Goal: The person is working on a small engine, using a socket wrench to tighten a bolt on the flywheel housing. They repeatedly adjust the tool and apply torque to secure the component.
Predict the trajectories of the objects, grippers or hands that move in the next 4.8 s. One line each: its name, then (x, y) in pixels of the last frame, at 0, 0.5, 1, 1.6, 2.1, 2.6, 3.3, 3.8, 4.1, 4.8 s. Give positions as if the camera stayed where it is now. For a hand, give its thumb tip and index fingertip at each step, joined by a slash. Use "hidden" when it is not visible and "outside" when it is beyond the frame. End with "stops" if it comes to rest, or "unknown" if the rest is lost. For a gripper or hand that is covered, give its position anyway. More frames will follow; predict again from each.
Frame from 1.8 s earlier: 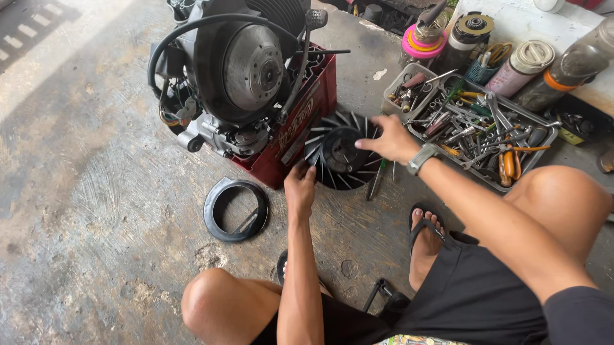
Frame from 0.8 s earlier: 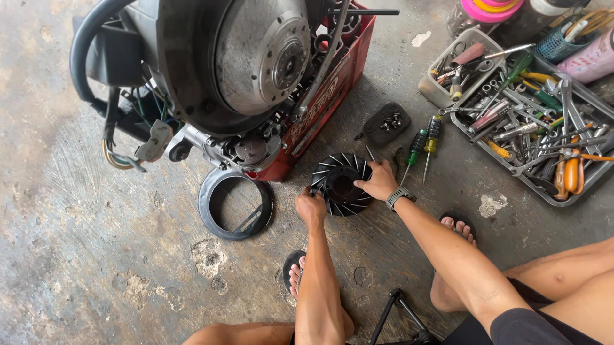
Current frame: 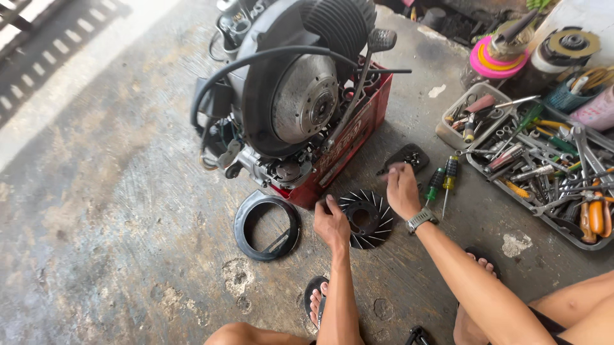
round metal flywheel: (306, 99) (306, 96) (308, 88) (306, 90) (306, 90) (312, 89) (311, 85) stops
left hand: (330, 197)/(333, 202) (303, 146)/(287, 114) (281, 120)/(278, 87) (289, 112)/(274, 85) (279, 114)/(272, 85) (285, 115)/(274, 82) (285, 108)/(273, 87) (283, 121)/(282, 88) (284, 121)/(284, 90) (286, 125)/(288, 96)
right hand: (391, 171)/(383, 177) (307, 140)/(328, 81) (294, 129)/(333, 60) (290, 143)/(302, 48) (293, 141)/(310, 55) (297, 124)/(333, 58) (294, 96)/(335, 67) (297, 100)/(335, 70) stops

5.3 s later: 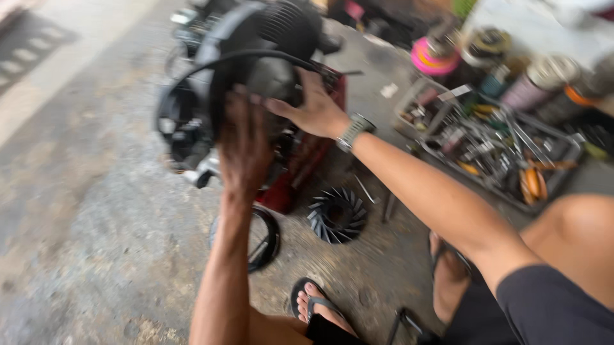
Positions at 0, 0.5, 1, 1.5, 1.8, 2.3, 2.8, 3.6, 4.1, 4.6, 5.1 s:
round metal flywheel: (269, 88) (259, 95) (266, 101) stops
small wooden-handled tool: (420, 119) (420, 119) (420, 119) (420, 119) (420, 119) (420, 119) (420, 119) (408, 107) (405, 112) stops
left hand: (258, 127)/(255, 95) (296, 135)/(258, 93) (302, 124)/(286, 90) (456, 117)/(455, 93) (441, 107)/(437, 94) (451, 94)/(446, 82) (435, 135)/(421, 112) (401, 118)/(400, 105) (400, 125)/(398, 109) stops
right hand: (263, 101)/(291, 67) (266, 128)/(291, 68) (300, 121)/(300, 69) (515, 84)/(502, 81) (552, 80)/(544, 78) (577, 79)/(564, 70) (463, 104)/(462, 99) (426, 127)/(418, 125) (410, 132)/(412, 129) (415, 133)/(417, 130) (433, 110)/(417, 105)

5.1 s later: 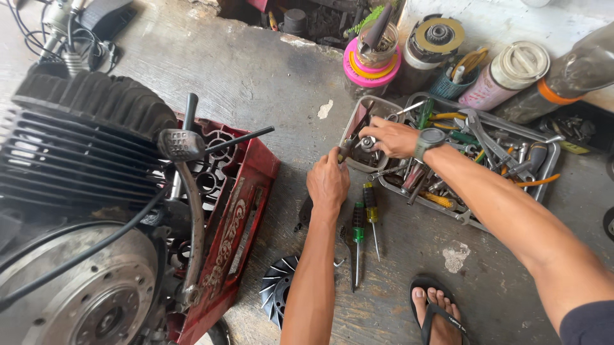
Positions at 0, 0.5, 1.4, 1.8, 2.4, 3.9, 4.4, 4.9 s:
metal puller tool with socket: (368, 144) (400, 134) outside outside (190, 342) (177, 296) (175, 298) (182, 289)
small wooden-handled tool: (345, 149) (365, 129) hidden hidden hidden hidden hidden hidden
left hand: (345, 166)/(338, 149) (364, 146)/(358, 128) outside outside/(169, 333) outside/(169, 311) (147, 306)/(173, 260) (149, 289)/(177, 252) (158, 285)/(181, 255)
right hand: (378, 140)/(358, 134) (399, 111)/(382, 101) outside outside (223, 341)/(230, 340) (167, 344)/(191, 311) outside/(179, 316) (170, 343)/(189, 304)

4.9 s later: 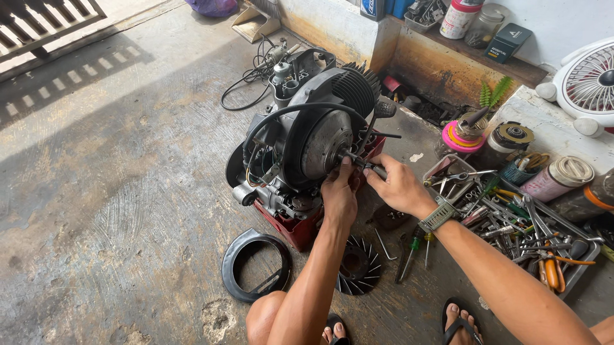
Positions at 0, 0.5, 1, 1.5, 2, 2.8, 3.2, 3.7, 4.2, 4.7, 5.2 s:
left hand: (350, 159)/(351, 160) (350, 157)/(353, 158) (352, 155)/(357, 153) (353, 155)/(352, 157) (350, 156)/(352, 159) (352, 156)/(351, 159) (351, 156)/(358, 159) (352, 156)/(361, 153) (351, 154)/(364, 151) (351, 155)/(364, 150) (348, 149)/(363, 158)

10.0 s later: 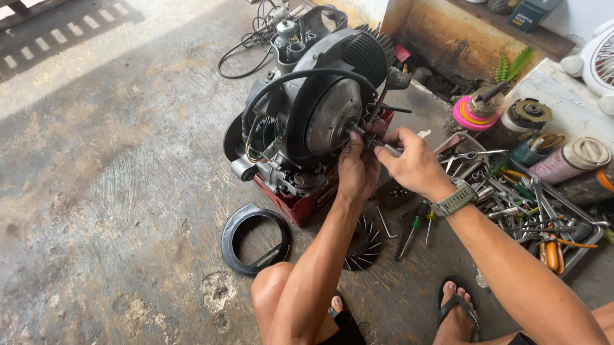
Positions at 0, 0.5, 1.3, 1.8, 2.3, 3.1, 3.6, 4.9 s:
right hand: (376, 148)/(384, 144) (378, 149)/(385, 145) (376, 151)/(388, 143) (377, 148)/(387, 140) (375, 146)/(387, 140) (379, 153)/(387, 137) (390, 142)/(382, 160) (377, 154)/(383, 146)

